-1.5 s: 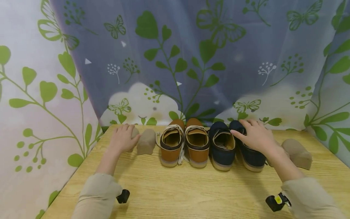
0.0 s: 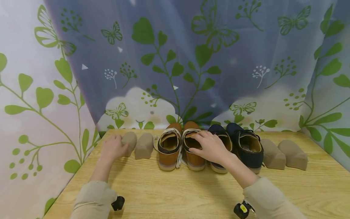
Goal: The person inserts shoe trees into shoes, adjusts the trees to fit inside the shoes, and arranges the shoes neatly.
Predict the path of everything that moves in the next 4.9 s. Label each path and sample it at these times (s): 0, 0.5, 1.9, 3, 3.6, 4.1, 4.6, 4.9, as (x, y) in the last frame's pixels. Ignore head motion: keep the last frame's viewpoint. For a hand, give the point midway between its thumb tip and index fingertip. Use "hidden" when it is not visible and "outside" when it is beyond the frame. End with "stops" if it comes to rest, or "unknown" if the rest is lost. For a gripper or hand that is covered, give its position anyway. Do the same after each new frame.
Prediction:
left hand: (127, 140) (126, 142) (127, 147) (124, 144) (124, 143) (121, 137) (123, 133) (127, 130)
right hand: (189, 142) (182, 147) (175, 153) stops

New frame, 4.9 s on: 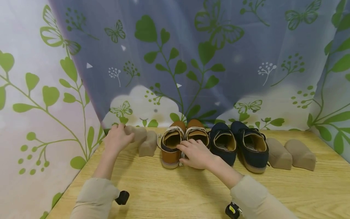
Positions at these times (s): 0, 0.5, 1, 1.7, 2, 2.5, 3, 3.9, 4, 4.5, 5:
beige shoe tree: (136, 134) (141, 132) (145, 128) (152, 128) (156, 130) (160, 134) (165, 134) (169, 135) (170, 135) (171, 136) (172, 137)
left hand: (131, 128) (135, 127) (138, 124) (144, 123) (148, 124) (153, 127) (158, 128) (163, 131) (163, 131) (165, 133) (167, 134)

